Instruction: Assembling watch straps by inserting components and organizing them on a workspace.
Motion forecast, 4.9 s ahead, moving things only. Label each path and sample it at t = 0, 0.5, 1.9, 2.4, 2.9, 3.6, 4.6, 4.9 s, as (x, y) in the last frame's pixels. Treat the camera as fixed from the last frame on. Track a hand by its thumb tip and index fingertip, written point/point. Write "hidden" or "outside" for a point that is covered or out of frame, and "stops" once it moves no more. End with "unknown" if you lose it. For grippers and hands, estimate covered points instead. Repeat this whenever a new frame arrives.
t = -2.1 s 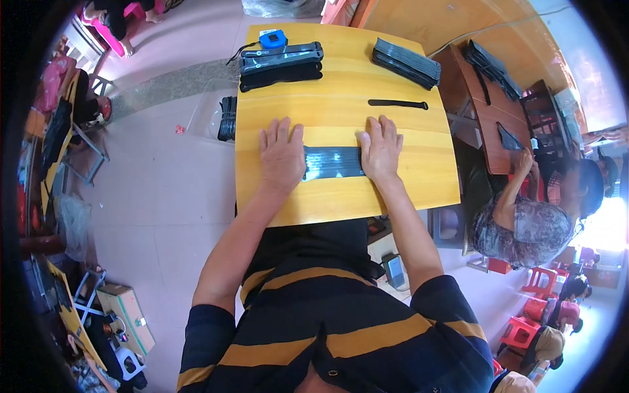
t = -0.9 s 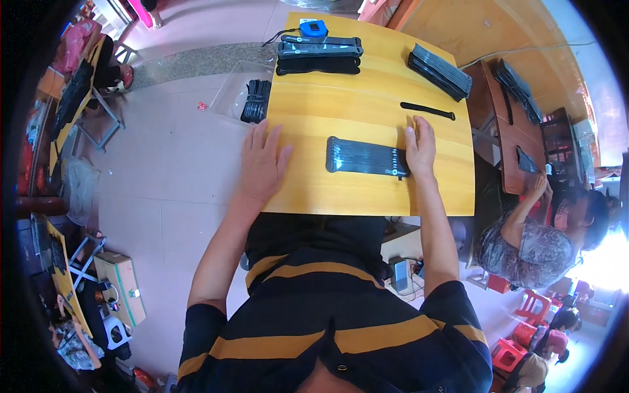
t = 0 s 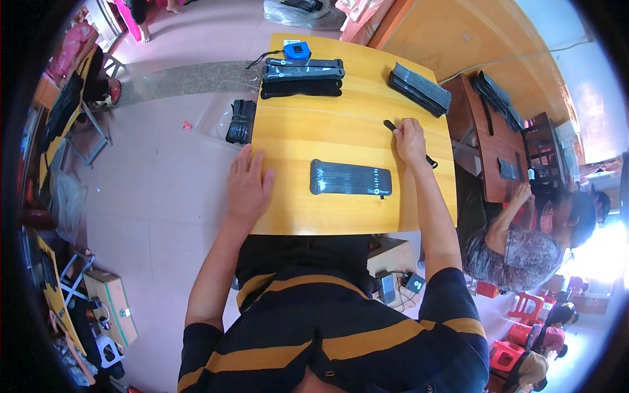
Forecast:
single black watch strap: (410, 143) (421, 180) (363, 202) (354, 196) (351, 193) stops
left hand: (269, 172)/(260, 152) (303, 182)/(303, 159) (316, 210)/(316, 211) (307, 199)/(306, 200) (305, 194)/(305, 202) (303, 195)/(299, 203) stops
right hand: (397, 130)/(400, 126) (457, 149)/(441, 136) (396, 196)/(386, 192) (394, 196)/(389, 204) (389, 195)/(387, 204) stops

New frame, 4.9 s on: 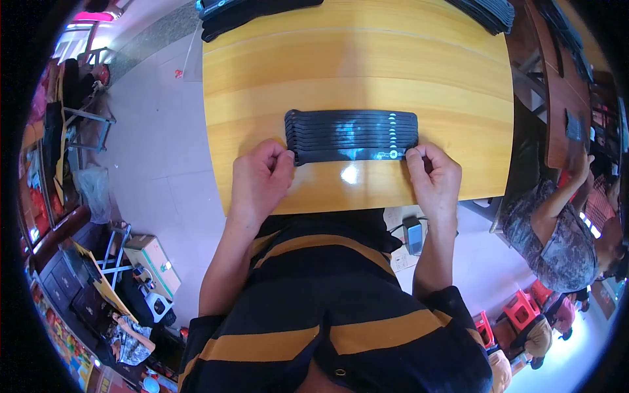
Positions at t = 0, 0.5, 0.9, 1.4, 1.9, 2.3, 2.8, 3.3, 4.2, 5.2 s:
left hand: (288, 152)/(287, 166) (290, 152)/(288, 165) (289, 152)/(286, 165) (291, 152)/(285, 162) (290, 147)/(280, 154) (329, 103)/(331, 77) (328, 99)/(333, 75) (379, 104)/(381, 80) (324, 93)/(317, 64) (211, 38)/(202, 14)
right hand: (412, 151)/(412, 159) (412, 149)/(414, 159) (412, 149)/(415, 159) (413, 147)/(416, 158) (416, 147)/(432, 153) (354, 98)/(366, 61) (371, 91)/(385, 65) (390, 92)/(399, 70) (365, 89)/(374, 61) (418, 93)/(418, 75)

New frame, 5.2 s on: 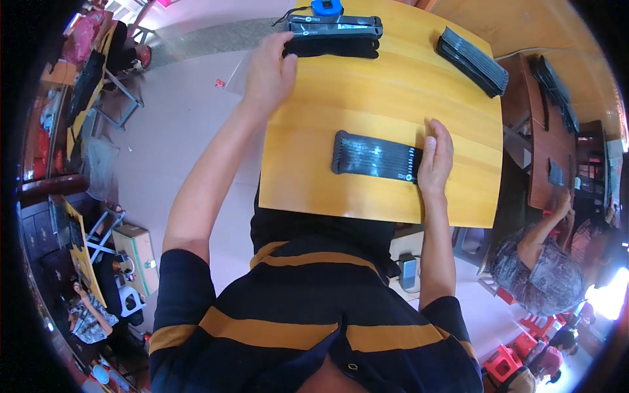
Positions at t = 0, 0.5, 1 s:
left hand: (291, 56)/(291, 34) (321, 10)/outside outside

